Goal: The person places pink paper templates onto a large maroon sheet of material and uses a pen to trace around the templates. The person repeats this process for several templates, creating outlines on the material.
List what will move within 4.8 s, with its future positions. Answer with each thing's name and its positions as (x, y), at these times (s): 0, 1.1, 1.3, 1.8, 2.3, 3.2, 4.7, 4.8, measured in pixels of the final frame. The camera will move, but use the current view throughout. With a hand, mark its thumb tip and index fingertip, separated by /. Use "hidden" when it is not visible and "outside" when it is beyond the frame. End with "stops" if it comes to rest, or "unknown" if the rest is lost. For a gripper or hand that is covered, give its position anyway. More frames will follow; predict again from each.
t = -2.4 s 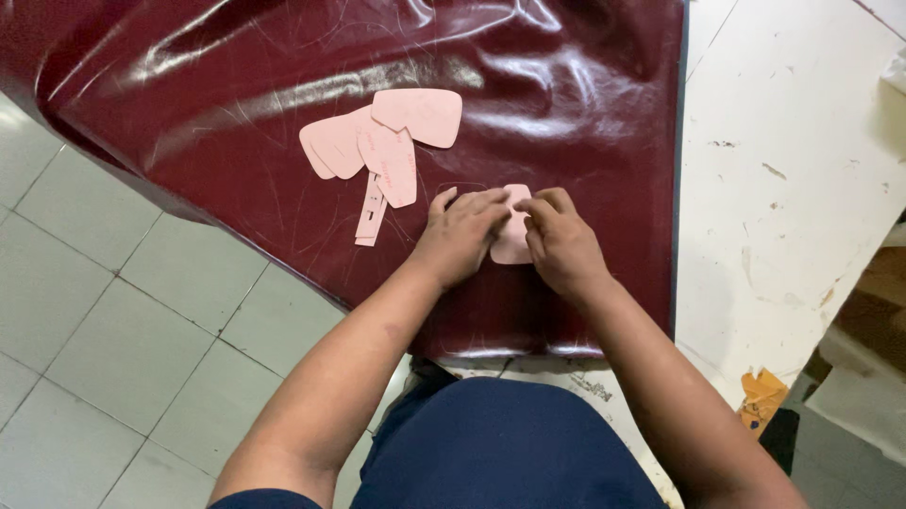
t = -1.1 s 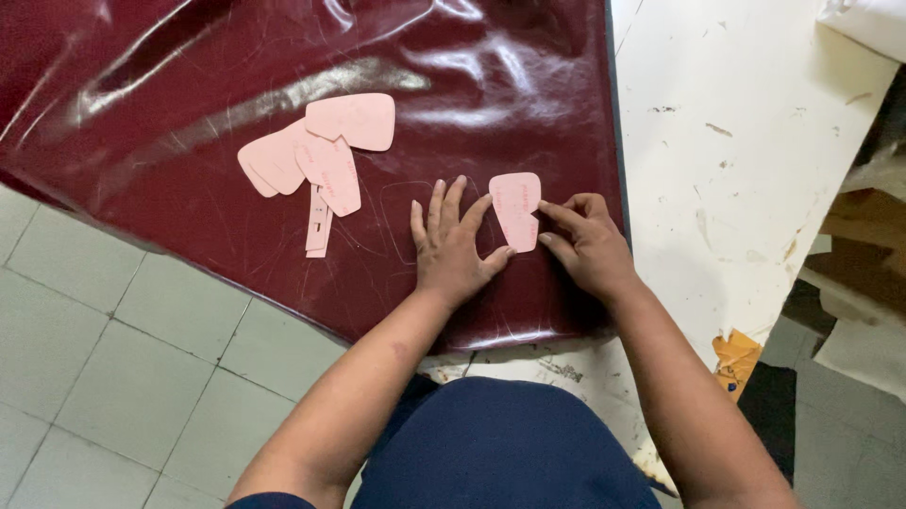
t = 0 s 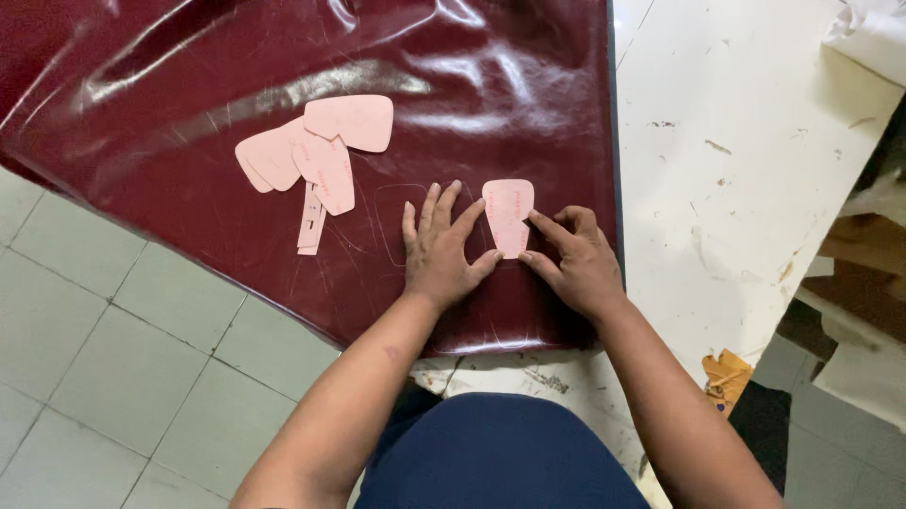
left hand: (498, 257)/(482, 200) (497, 258)/(483, 207) (499, 259)/(484, 209) (498, 258)/(485, 209) (496, 254)/(484, 211) (498, 259)/(505, 242) (510, 259)/(510, 245) (510, 255)/(512, 239)
right hand: (526, 260)/(533, 217) (525, 257)/(532, 216) (525, 257)/(533, 218) (524, 256)/(532, 216) (524, 258)/(532, 218) (526, 255)/(531, 218) (489, 173)/(491, 168) (495, 175)/(496, 169)

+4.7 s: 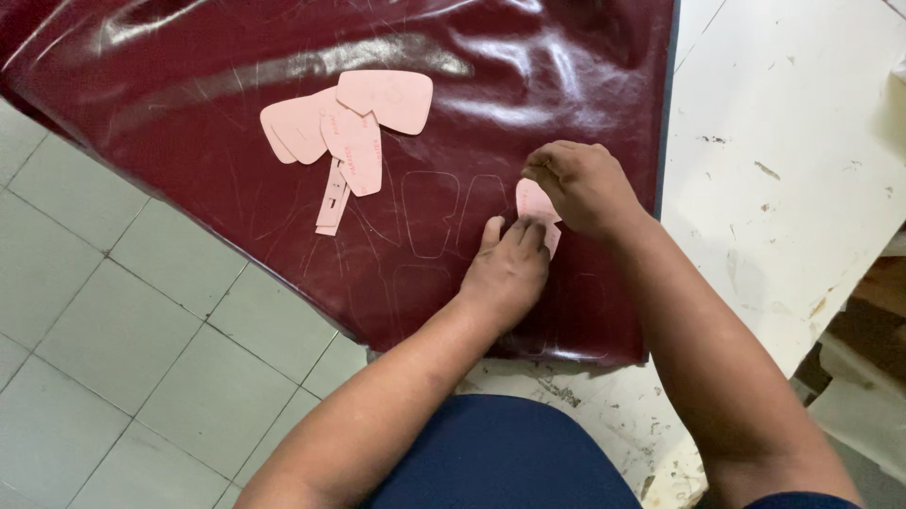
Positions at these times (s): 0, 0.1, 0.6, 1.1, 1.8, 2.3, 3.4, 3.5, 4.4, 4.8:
thin pen: (535, 173) (538, 172) (553, 173) (583, 206) (555, 227) (564, 224) (572, 238) (570, 249) (548, 264) (532, 254)
left hand: (537, 262)/(538, 247) (538, 258)/(542, 241) (537, 246)/(546, 228) (530, 250)/(537, 243) (524, 244)/(537, 238) (521, 245)/(534, 243) stops
right hand: (529, 169)/(530, 165) (535, 172)/(536, 166) (550, 177)/(551, 169) (583, 207)/(582, 202) (555, 231)/(558, 230) (566, 224)/(569, 221) (571, 247)/(573, 240) (568, 255)/(569, 248) (546, 267)/(546, 260) (533, 257)/(531, 249)

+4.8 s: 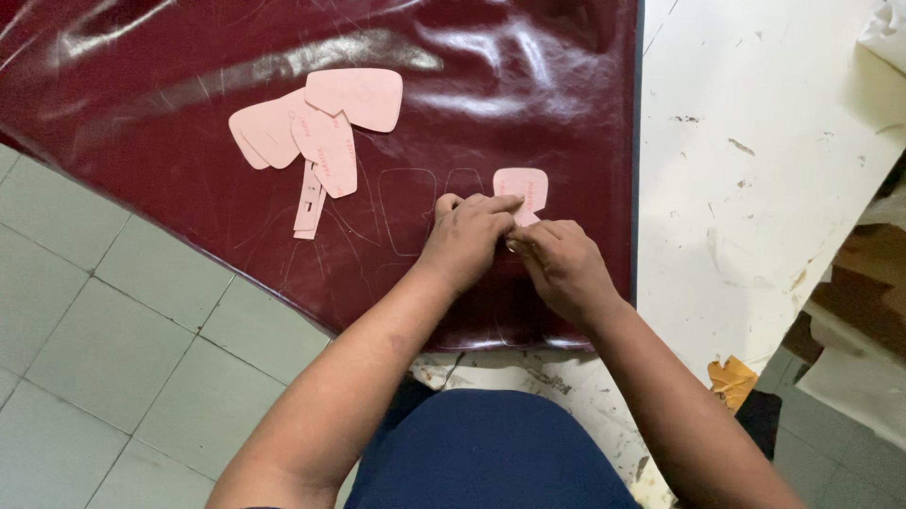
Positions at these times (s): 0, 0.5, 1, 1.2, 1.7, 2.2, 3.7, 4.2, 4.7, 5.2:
pink notched paper template: (521, 202) (521, 207) (527, 210) (591, 167) (575, 212) stops
thin pen: (514, 245) (552, 242) hidden hidden hidden hidden hidden hidden hidden hidden
left hand: (501, 230)/(513, 235) (509, 245)/(513, 233) (510, 249)/(504, 210) (503, 240)/(500, 198) (542, 253)/(544, 225) (533, 248)/(542, 230) (545, 249)/(543, 229) (545, 249)/(543, 231) (546, 249)/(543, 231) (548, 245)/(554, 233)
right hand: (516, 248)/(513, 240) (554, 243)/(558, 238) (544, 188)/(561, 171) (604, 194)/(615, 190) (594, 256)/(606, 230) (590, 255)/(599, 228) (588, 254)/(599, 230) (589, 255)/(599, 230) (589, 253)/(600, 230) (628, 244)/(629, 226)

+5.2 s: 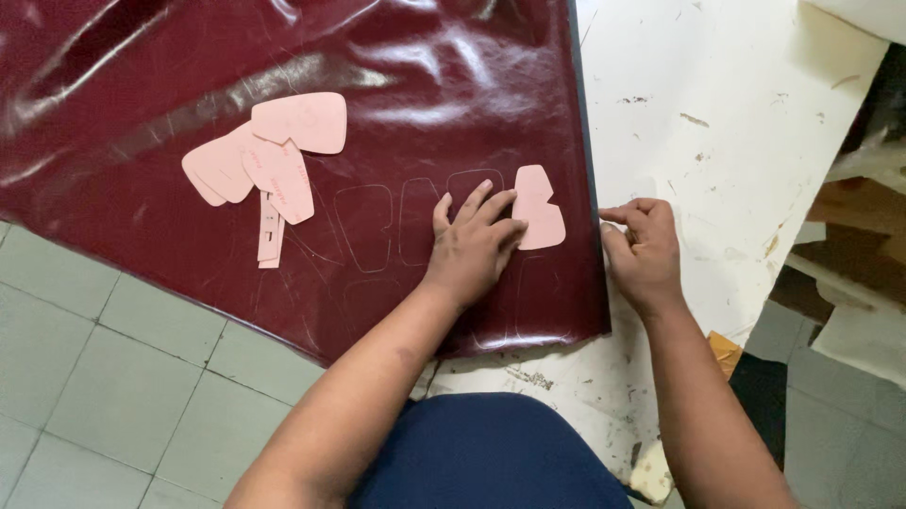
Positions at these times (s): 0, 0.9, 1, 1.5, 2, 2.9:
thin pen: hidden hidden hidden hidden (614, 236) (589, 211)
left hand: (516, 242)/(520, 229) (515, 245)/(522, 230) (518, 248)/(526, 235) (523, 263)/(526, 217) (516, 255)/(522, 222) (517, 270)/(524, 226)
right hand: (595, 231)/(595, 213) (568, 246)/(571, 223) (580, 237)/(580, 214) (587, 234)/(597, 206) (610, 237)/(609, 222) (587, 201)/(584, 193)

